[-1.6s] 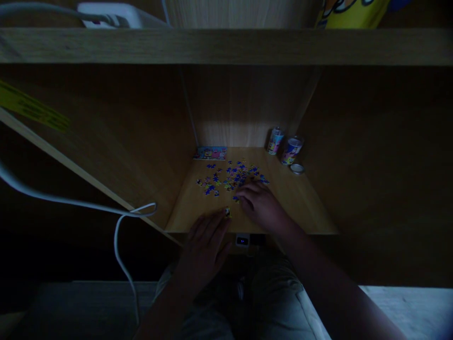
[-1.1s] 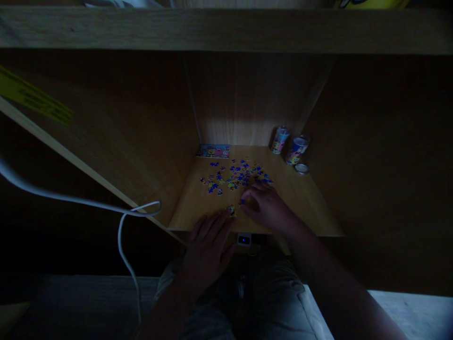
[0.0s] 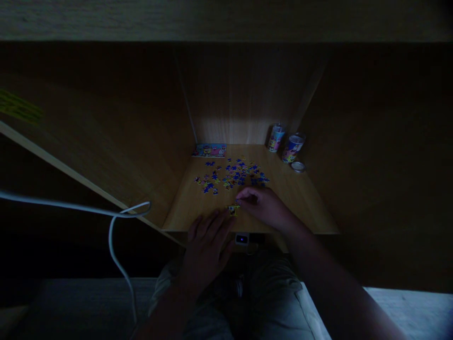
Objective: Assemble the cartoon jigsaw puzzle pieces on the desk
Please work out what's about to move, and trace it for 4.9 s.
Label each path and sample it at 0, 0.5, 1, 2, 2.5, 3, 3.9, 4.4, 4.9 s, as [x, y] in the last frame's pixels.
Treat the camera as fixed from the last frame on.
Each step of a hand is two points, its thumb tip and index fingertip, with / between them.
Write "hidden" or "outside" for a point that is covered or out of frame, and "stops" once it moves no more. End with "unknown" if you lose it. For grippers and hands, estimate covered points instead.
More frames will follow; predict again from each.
yellow puzzle piece: hidden hidden hidden hidden hidden [216, 182] [239, 203] [238, 207] [237, 209]
right hand: [238, 202]/[236, 202] [239, 201]/[237, 201] [241, 197]/[238, 198] [245, 200]/[238, 202] [243, 201]/[238, 204] [229, 195]/[212, 189] [243, 206]/[239, 203] [240, 212]/[239, 208] [239, 212]/[239, 211]

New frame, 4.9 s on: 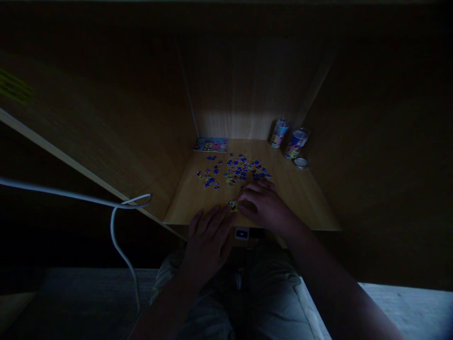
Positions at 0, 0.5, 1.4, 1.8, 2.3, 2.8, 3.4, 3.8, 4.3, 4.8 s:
right hand: [240, 207]/[240, 206] [240, 206]/[239, 204] [246, 193]/[241, 187] [244, 196]/[244, 193] [243, 196]/[239, 196] [243, 197]/[240, 196] [243, 189]/[238, 188] [240, 187]/[241, 189] [247, 184]/[239, 185] [239, 189]/[240, 189]

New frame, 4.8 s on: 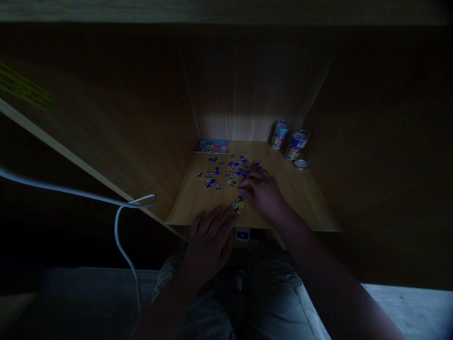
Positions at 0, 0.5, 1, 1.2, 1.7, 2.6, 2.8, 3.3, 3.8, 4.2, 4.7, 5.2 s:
dark multicolored puzzle piece: [239, 188] [234, 194] [235, 199] stops
right hand: [240, 190]/[241, 190] [237, 194]/[236, 196] [235, 196]/[235, 200] [235, 197]/[235, 200] [236, 198]/[236, 200] [237, 195]/[237, 199] [249, 184]/[241, 187] [252, 184]/[246, 185] [251, 185]/[246, 185] [251, 185]/[246, 186] [251, 185]/[246, 186] [262, 179]/[257, 175]

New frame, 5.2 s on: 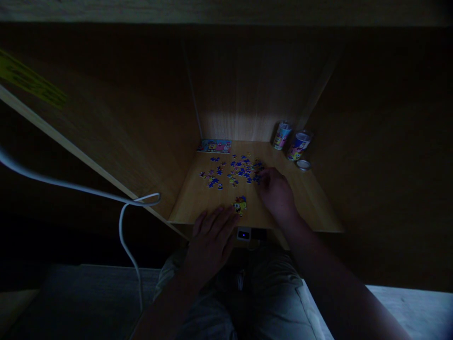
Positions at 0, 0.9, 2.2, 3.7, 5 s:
right hand: [264, 179]/[259, 175] [280, 176]/[275, 176] [275, 180]/[269, 181] stops

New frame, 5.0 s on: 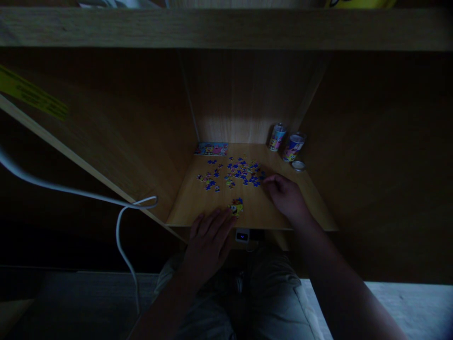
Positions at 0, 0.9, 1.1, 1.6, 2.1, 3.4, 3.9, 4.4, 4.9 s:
yellow puzzle piece with cartoon eye: [234, 208] [234, 208] [234, 208] [236, 205] [243, 202] [247, 198] hidden hidden hidden
blue and white puzzle piece: hidden hidden hidden hidden hidden [220, 191] [220, 193] [230, 195] [231, 196]
left hand: [228, 236]/[236, 218] [229, 236]/[236, 218] [227, 235]/[236, 218] [224, 229]/[231, 209] [219, 188]/[220, 188] [199, 187]/[206, 185] [203, 187]/[210, 188] [215, 192]/[217, 194] [218, 194]/[221, 192]
right hand: [269, 183]/[264, 184] [264, 185]/[258, 187] [254, 205]/[241, 203] [247, 211]/[239, 215] [250, 203]/[247, 210] [252, 199]/[243, 198] [229, 206]/[219, 198] [231, 197]/[229, 196] [231, 201]/[232, 197]

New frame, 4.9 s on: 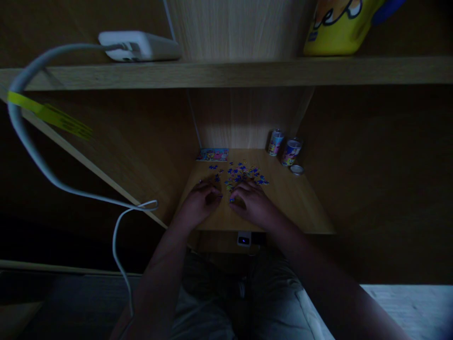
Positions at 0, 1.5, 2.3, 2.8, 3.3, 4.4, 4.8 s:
blue puzzle piece: [220, 195] [225, 199] [231, 203] stops
blue and white puzzle piece: [231, 200] [229, 199] [239, 192] [239, 192] [237, 189] [235, 201] [236, 202]
left hand: [219, 198]/[221, 197] [226, 200]/[227, 198] [231, 204]/[235, 207] stops
right hand: [231, 205]/[232, 201] [231, 202]/[230, 202] [240, 194]/[241, 197] [240, 195]/[238, 196] [238, 192]/[235, 189] [235, 201]/[236, 204] [243, 189]/[240, 191]

